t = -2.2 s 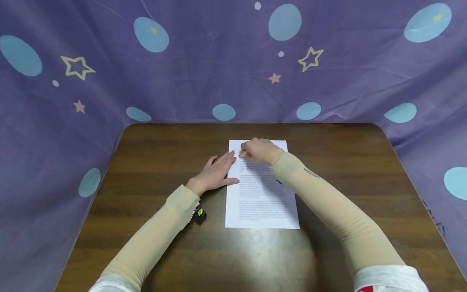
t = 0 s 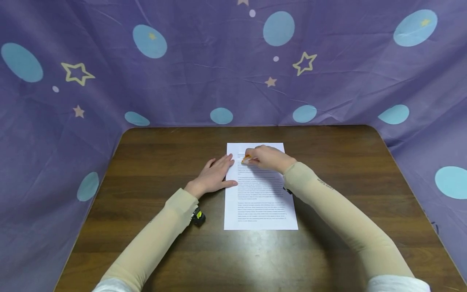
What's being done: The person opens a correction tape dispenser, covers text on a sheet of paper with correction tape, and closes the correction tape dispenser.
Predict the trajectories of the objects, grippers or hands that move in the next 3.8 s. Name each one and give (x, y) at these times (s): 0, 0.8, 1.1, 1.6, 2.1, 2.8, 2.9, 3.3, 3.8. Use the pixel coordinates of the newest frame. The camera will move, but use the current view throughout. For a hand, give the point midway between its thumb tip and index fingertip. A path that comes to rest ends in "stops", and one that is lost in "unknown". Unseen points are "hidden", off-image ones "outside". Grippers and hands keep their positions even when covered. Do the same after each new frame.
orange and clear correction tape dispenser: (247, 160) (242, 159) (242, 159) (244, 159) (248, 159) (254, 159) (255, 159) (258, 159) (262, 159)
right hand: (243, 162) (238, 162) (240, 161) (241, 160) (246, 161) (253, 161) (254, 161) (257, 162) (260, 162)

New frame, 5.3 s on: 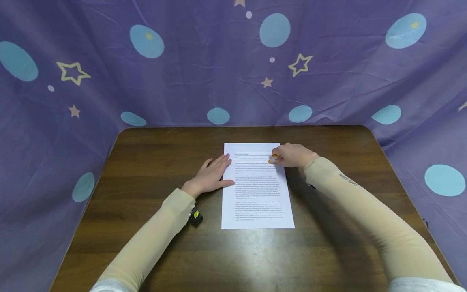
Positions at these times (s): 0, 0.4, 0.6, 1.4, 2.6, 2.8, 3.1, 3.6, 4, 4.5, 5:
orange and clear correction tape dispenser: (274, 158) (278, 158) (280, 158) (274, 156) (240, 159) (239, 160) (239, 160) (239, 160) (242, 160) (249, 161) (255, 160)
right hand: (270, 162) (275, 161) (277, 161) (269, 161) (236, 161) (235, 163) (236, 164) (236, 163) (240, 163) (246, 162) (253, 163)

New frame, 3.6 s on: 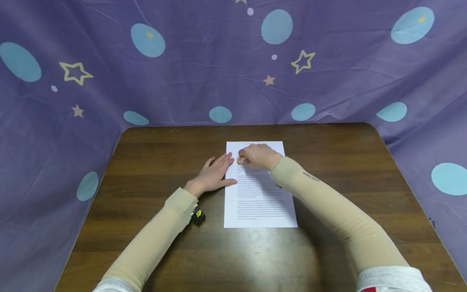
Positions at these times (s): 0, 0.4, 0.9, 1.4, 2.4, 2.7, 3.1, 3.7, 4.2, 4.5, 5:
orange and clear correction tape dispenser: (242, 159) (245, 159) (251, 159) (257, 159) (272, 159) (276, 159) (282, 159) (284, 159) (285, 159) (279, 155) (252, 158)
right hand: (238, 162) (242, 162) (249, 161) (256, 161) (270, 161) (274, 162) (279, 161) (279, 162) (280, 162) (276, 157) (249, 161)

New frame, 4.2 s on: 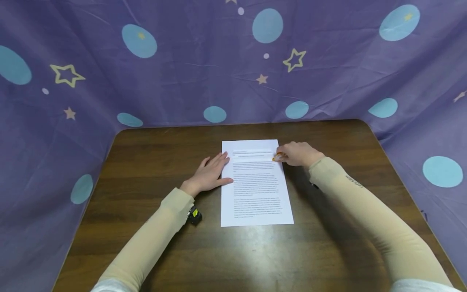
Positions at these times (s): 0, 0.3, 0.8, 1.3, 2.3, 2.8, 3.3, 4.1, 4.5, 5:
orange and clear correction tape dispenser: (279, 157) (273, 153) (247, 157) (236, 159) (240, 159) (242, 159) (247, 156) (254, 160) (251, 164) (246, 164)
right hand: (275, 160) (270, 156) (244, 160) (233, 162) (238, 162) (240, 162) (242, 159) (250, 163) (246, 167) (243, 168)

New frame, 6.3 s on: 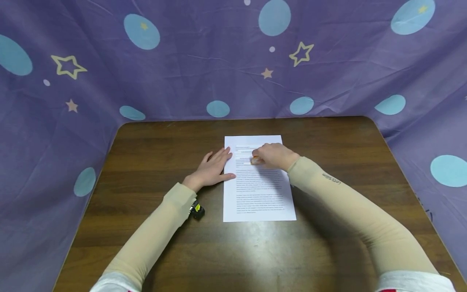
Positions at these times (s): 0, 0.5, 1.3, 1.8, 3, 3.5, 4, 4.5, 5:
orange and clear correction tape dispenser: (256, 160) (262, 160) (278, 160) (285, 159) (249, 158) (241, 162) (239, 162) (243, 162) (243, 162)
right hand: (253, 164) (259, 165) (275, 163) (281, 161) (245, 162) (237, 165) (236, 164) (238, 164) (240, 165)

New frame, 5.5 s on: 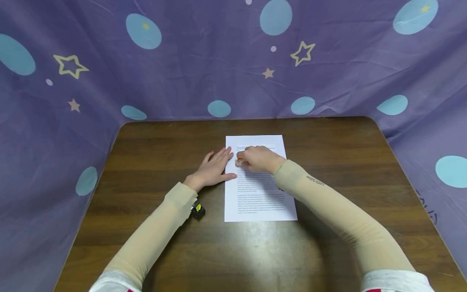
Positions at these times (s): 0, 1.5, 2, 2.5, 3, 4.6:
orange and clear correction tape dispenser: (240, 162) (254, 161) (262, 160) (264, 153) (263, 158) (272, 160)
right hand: (236, 164) (252, 165) (259, 164) (259, 158) (259, 163) (269, 164)

